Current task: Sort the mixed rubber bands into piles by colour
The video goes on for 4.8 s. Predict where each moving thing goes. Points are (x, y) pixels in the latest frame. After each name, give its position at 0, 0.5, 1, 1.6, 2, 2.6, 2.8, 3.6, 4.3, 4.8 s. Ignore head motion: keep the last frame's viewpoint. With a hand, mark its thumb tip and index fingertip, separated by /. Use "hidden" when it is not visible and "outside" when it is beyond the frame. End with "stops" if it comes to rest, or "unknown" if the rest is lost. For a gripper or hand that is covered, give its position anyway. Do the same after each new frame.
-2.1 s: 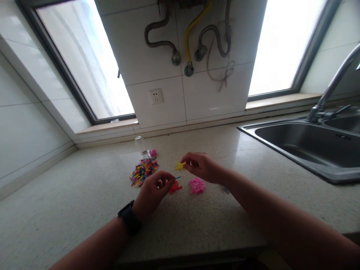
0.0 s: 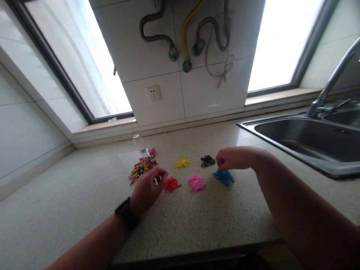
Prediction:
left hand: (166, 175)/(167, 177) (160, 171)/(161, 172) (160, 172)/(161, 172) (160, 172)/(161, 172) (159, 170)/(159, 170) (139, 165)/(138, 161) (137, 166)/(138, 165) (141, 165)/(139, 165) (146, 165)/(144, 165) (148, 165)/(147, 165)
right hand: (222, 170)/(223, 171) (218, 161)/(221, 165) (221, 166)/(216, 168) (225, 166)/(219, 168) (223, 166)/(217, 169) (219, 161)/(216, 163) (219, 161)/(216, 164) (218, 160)/(215, 164) (215, 158)/(212, 162) (214, 158)/(211, 161)

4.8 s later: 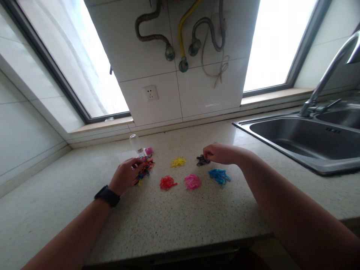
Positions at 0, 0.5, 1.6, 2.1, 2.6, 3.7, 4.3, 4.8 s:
black rubber band: hidden (158, 164) (169, 174) (170, 173) (170, 173) (180, 177) (200, 160) hidden
left hand: (145, 164)/(144, 164) (156, 166)/(157, 165) (166, 176)/(166, 173) (166, 176)/(166, 175) (166, 177)/(167, 176) (177, 182)/(178, 182) (199, 158)/(198, 160) (132, 162)/(133, 160)
right hand: (209, 157)/(206, 160) (201, 157)/(197, 159) (174, 176)/(172, 175) (174, 176)/(173, 174) (175, 175)/(174, 173) (198, 142)/(196, 145) (203, 138)/(202, 142) (201, 142)/(200, 145)

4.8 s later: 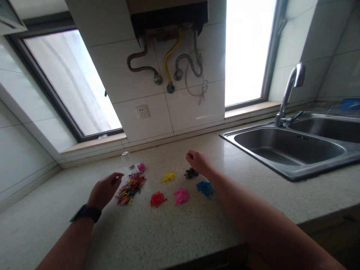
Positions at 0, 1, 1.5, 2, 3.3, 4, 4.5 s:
blue rubber band: hidden hidden (141, 186) (161, 180) (167, 165) (166, 173) (184, 183)
right hand: (188, 155)/(188, 158) (143, 194)/(146, 192) (144, 187)/(146, 187) (167, 182)/(166, 184) (166, 167)/(170, 165) (167, 174)/(168, 173) (184, 180)/(185, 179)

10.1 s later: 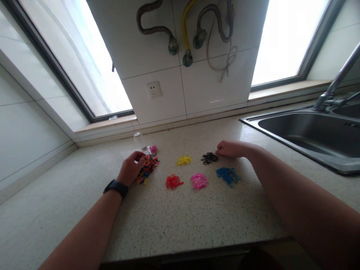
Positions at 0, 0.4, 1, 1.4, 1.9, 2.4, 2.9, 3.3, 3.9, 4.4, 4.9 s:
yellow rubber band: hidden hidden hidden hidden (172, 154) (183, 161) (181, 162) (180, 161) (178, 158) (177, 159) hidden
left hand: (146, 157)/(146, 157) (146, 157)/(145, 157) (146, 157)/(145, 157) (152, 156)/(150, 157) (170, 157)/(169, 158) (180, 165)/(179, 166) (179, 163)/(178, 165) (178, 162)/(177, 164) (176, 161)/(175, 160) (175, 160)/(176, 158) (174, 163)/(176, 156)
right hand: (217, 154)/(222, 157) (217, 153)/(222, 157) (217, 154)/(222, 157) (217, 153)/(221, 156) (209, 142)/(214, 146) (183, 165)/(178, 160) (183, 163)/(181, 163) (186, 162)/(184, 161) (191, 160)/(188, 160) stops

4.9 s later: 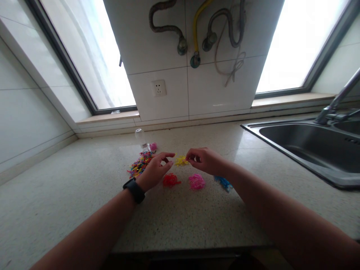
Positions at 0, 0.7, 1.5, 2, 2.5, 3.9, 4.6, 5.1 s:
left hand: (173, 162)/(176, 155) (173, 166)/(176, 159) (172, 169)/(178, 164) (171, 166)/(176, 164) (171, 166)/(176, 164) (171, 167)/(176, 165) (172, 168)/(178, 169) (173, 166)/(178, 167)
right hand: (190, 162)/(187, 161) (189, 161)/(186, 160) (187, 158)/(185, 158) (188, 153)/(186, 154) (188, 151)/(186, 155) (196, 167)/(202, 170) (207, 146)/(212, 152) (206, 146)/(213, 153)

